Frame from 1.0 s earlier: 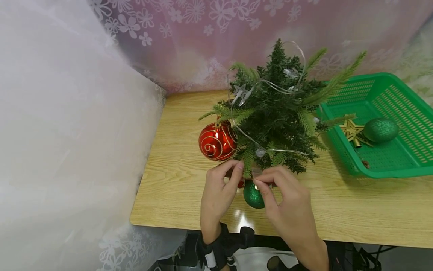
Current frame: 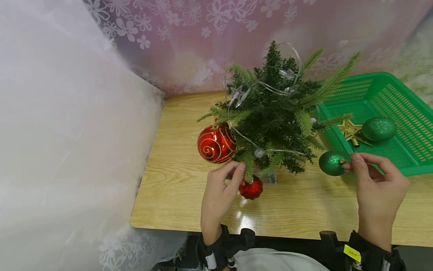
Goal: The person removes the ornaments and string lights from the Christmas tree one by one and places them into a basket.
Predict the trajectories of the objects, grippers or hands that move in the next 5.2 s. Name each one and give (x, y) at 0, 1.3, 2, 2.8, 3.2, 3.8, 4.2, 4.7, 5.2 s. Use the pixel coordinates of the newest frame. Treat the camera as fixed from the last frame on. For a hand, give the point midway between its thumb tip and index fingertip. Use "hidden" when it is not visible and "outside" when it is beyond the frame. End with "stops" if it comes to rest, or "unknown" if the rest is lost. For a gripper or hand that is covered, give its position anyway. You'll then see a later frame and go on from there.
small green glitter ball ornament: (332, 163) (366, 158) stops
red ribbed oval ornament: (251, 187) (251, 187) (251, 187) (249, 193) (247, 193) (246, 193) (248, 196) (251, 200) (245, 196)
right hand: (354, 155) (376, 154) (383, 160) (259, 183) (254, 180) (256, 182) (261, 181) (258, 182) (258, 190)

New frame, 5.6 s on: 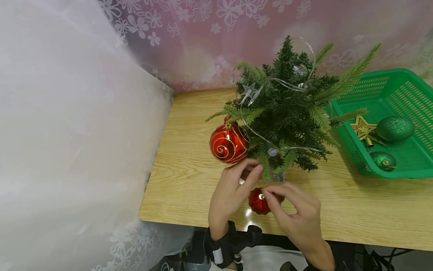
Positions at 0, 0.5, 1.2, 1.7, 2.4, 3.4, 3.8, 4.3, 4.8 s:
red ribbed oval ornament: (260, 201) (295, 192) (362, 169) (399, 157) (394, 158) stops
left hand: (265, 168) (269, 169) (269, 170) (270, 169) (204, 164) (213, 127) (214, 134) (220, 145) (238, 155)
right hand: (267, 193) (302, 186) unknown

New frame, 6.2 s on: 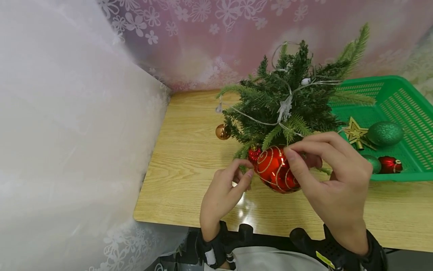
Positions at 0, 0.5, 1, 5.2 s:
large red ornament with gold swirls: (278, 170) (276, 172) (273, 179) hidden

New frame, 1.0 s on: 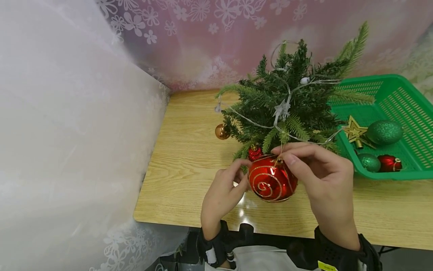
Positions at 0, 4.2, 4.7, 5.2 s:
large red ornament with gold swirls: (272, 178) hidden (399, 164) (386, 142)

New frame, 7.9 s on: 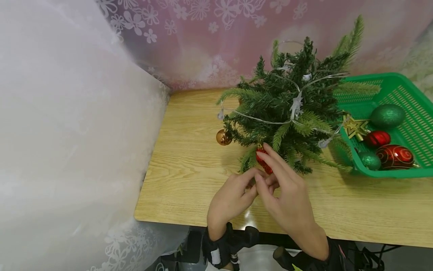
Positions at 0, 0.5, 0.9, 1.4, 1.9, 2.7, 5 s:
red tiered finial ornament: (262, 159) (269, 164) (271, 168) (271, 161) (264, 159) (278, 170) (370, 151)
left hand: (268, 181) (270, 182) (272, 182) (272, 182) (269, 183) (270, 183) (256, 175)
right hand: (260, 166) (266, 162) (280, 155) (283, 145) (279, 142) (298, 149) unknown

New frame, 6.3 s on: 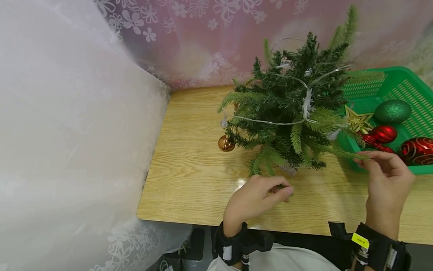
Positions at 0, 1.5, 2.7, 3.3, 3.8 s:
small shiny gold ball ornament: (226, 143) (226, 143) (269, 190) (273, 187) (269, 186)
left hand: (296, 191) (351, 188) (259, 160) (261, 156) (263, 160)
right hand: (366, 154) (384, 154) (271, 177) (276, 170) (268, 171)

